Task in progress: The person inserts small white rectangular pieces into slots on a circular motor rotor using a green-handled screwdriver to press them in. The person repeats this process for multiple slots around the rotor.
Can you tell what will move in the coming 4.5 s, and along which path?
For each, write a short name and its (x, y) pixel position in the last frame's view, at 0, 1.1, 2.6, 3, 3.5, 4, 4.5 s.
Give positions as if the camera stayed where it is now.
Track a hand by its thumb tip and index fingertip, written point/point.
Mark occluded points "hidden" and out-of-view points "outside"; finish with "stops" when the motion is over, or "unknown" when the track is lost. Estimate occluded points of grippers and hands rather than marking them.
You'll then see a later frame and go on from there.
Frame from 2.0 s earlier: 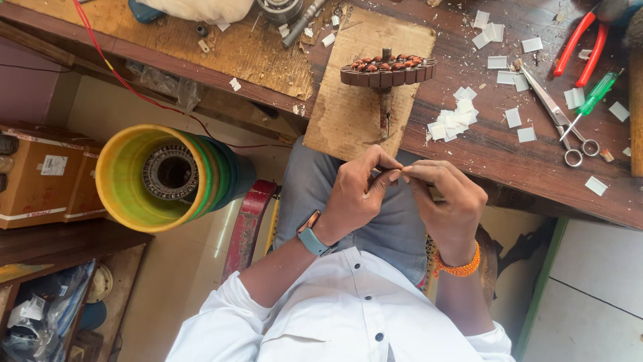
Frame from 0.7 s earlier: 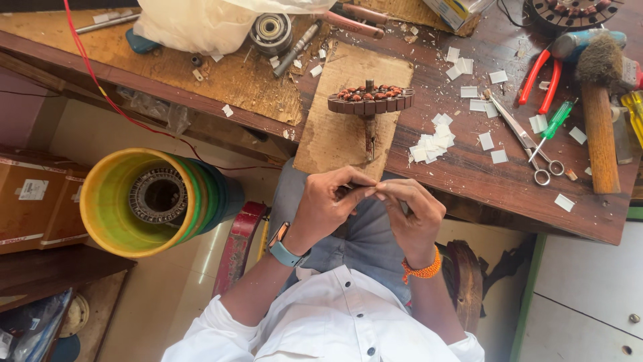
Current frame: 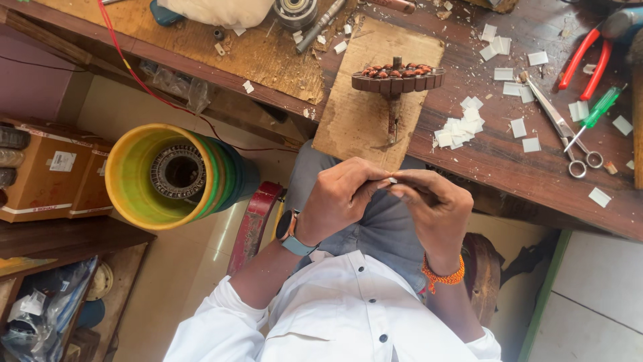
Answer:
copper-wound motor rotor with shaft: (396, 80) (396, 80) (405, 68) (401, 75) (403, 63) (404, 73) (405, 81)
small white rectangular piece: (392, 180) (392, 201) (423, 110) (406, 103) (410, 94) (437, 91) (416, 92)
left hand: (385, 182)/(385, 174) (388, 209)/(395, 193) (399, 79)/(401, 49) (397, 93)/(401, 55) (400, 79)/(410, 38) (408, 83)/(404, 60) (409, 91)/(414, 70)
right hand: (391, 185)/(399, 173) (401, 197)/(403, 197) (426, 107)/(433, 105) (412, 101)/(416, 100) (411, 88)/(418, 89) (439, 89)/(448, 89) (429, 96)/(424, 90)

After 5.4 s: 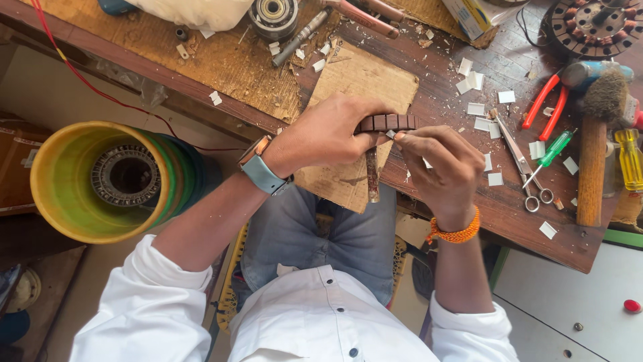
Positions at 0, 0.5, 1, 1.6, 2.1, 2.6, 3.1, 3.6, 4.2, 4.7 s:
copper-wound motor rotor with shaft: (383, 125) (393, 121) (392, 112) (389, 106) (372, 137) (373, 152) (370, 165) (366, 162) (361, 158) (371, 121)
left hand: (380, 138)/(396, 115) (387, 138)/(395, 115) (382, 133)/(386, 114) (382, 132)/(383, 112) (364, 158)/(377, 115) (370, 168)/(359, 137) (366, 179)/(360, 153) (361, 177)/(353, 150) (356, 172)/(356, 147) (371, 142)/(366, 111)
right hand: (397, 139)/(401, 137) (403, 141)/(403, 133) (399, 134)/(391, 123) (399, 124)/(397, 120) (368, 153)/(386, 118) (366, 173)/(380, 132) (374, 179)/(379, 152) (370, 175)/(378, 150) (390, 177)/(381, 135) (478, 142)/(455, 124)

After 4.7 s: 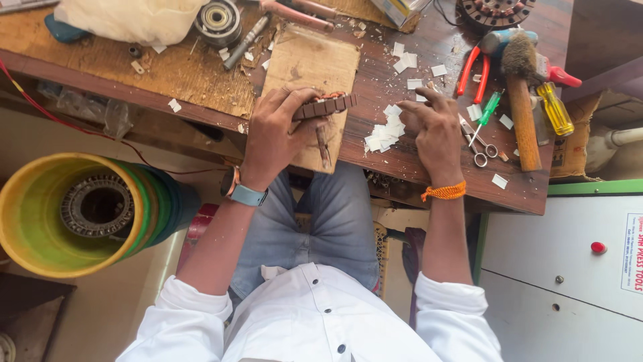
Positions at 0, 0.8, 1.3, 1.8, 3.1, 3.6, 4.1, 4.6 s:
small white rectangular piece: hidden (419, 157) (439, 178) (402, 174) (368, 187) (362, 182) (362, 170) (362, 164)
left hand: (324, 124)/(314, 95) (313, 121)/(297, 81) (294, 121)/(293, 103) (374, 195)/(378, 169) (364, 187)/(368, 185) (355, 182)/(355, 175) (357, 183)/(359, 167) (350, 170)/(358, 158)
right hand: (425, 115)/(402, 103) (406, 179)/(423, 157) (444, 177)/(444, 174) (406, 174)/(409, 169) (370, 187)/(378, 187) (364, 182)/(368, 173) (373, 172)/(372, 167) (364, 165)/(370, 162)

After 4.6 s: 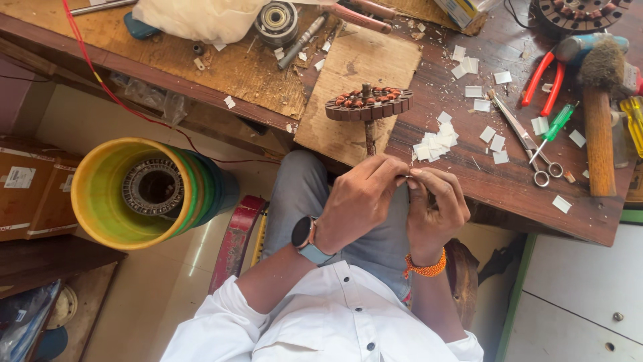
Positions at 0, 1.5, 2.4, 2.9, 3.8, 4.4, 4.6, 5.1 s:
copper-wound motor rotor with shaft: (369, 105) (369, 105) (369, 105) (372, 103) (382, 83) (382, 92) (378, 94) (374, 97)
small white rectangular piece: (410, 174) (381, 194) (387, 195) (433, 178) (384, 114) (387, 121) (380, 126) (376, 123)
left hand: (396, 180)/(407, 169) (374, 195)/(375, 184) (384, 197)/(381, 187) (365, 117)/(372, 85) (382, 101)/(391, 51) (384, 106)/(385, 85) (383, 111)/(390, 70) (356, 122)/(368, 100)
right hand: (411, 175)/(419, 173) (379, 194)/(389, 186) (391, 191)/(389, 193) (435, 183)/(435, 181) (386, 115)/(390, 114) (392, 118)/(399, 118) (386, 123)/(392, 123) (378, 121)/(386, 119)

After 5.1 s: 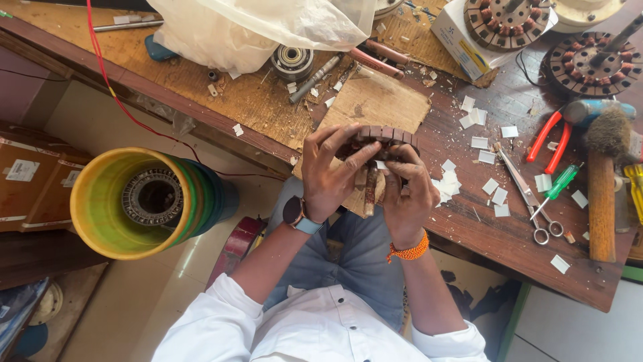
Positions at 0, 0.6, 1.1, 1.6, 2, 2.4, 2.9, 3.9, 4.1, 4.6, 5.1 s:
copper-wound motor rotor with shaft: (382, 141) (386, 144) (382, 150) (391, 154) (400, 152) (400, 150) (404, 151) (403, 148) (403, 145) (377, 196) (388, 184)
small white rectangular piece: (381, 165) (387, 169) (375, 177) (376, 185) (411, 163) (405, 162) (408, 159) hidden hidden hidden hidden
left hand: (362, 161)/(376, 145) (376, 166)/(396, 149) (369, 159)/(383, 131) (387, 166)/(385, 148) (396, 165)/(386, 143) (399, 163)/(390, 140) (401, 166)/(395, 146) (404, 158)/(403, 134) (400, 157)/(399, 131) (374, 210)/(381, 177) (387, 196)/(380, 164)
right hand: (383, 163)/(391, 163) (394, 168)/(400, 169) (377, 174)/(390, 179) (381, 181)/(392, 186) (416, 165)/(426, 167) (413, 164)/(414, 163) (414, 166)/(418, 165) (419, 164)/(417, 157) (414, 155)/(413, 150) (379, 211)/(387, 175) (388, 192)/(398, 163)

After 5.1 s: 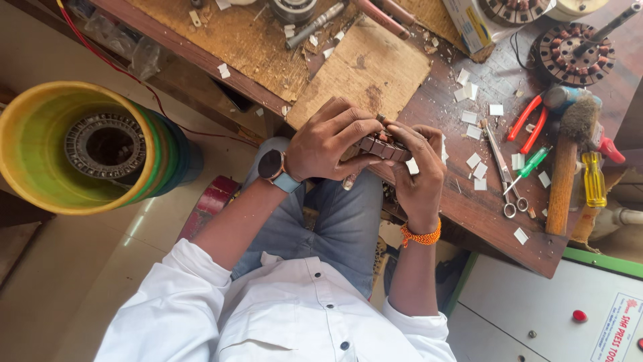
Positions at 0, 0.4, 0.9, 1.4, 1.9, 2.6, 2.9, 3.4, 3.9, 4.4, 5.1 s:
copper-wound motor rotor with shaft: (383, 146) (385, 141) (374, 144) (366, 135) (368, 109) (370, 108) (365, 114) (379, 108) stops
green-handled screwdriver: (532, 164) (532, 164) (532, 164) (532, 164) (532, 164) (550, 178) (598, 222) (498, 141) (465, 144) (439, 141) (487, 151)
left hand: (377, 160)/(377, 125) (378, 157)/(374, 128) (373, 165)/(367, 136) (365, 161)/(369, 131) (352, 125)/(367, 103) (369, 132)/(363, 102) (359, 129)/(359, 104) (367, 134)/(378, 101) (364, 140)/(378, 103) (363, 133)/(392, 93) (356, 125)/(378, 86)
right hand: (378, 156)/(393, 127) (379, 150)/(404, 120) (380, 159)/(399, 134) (384, 156)/(396, 127) (425, 151)/(448, 130) (535, 175)/(575, 161) (602, 221)/(625, 217) (483, 128)/(548, 124) (446, 132)/(499, 127) (419, 133)/(454, 124) (473, 142)/(485, 130)

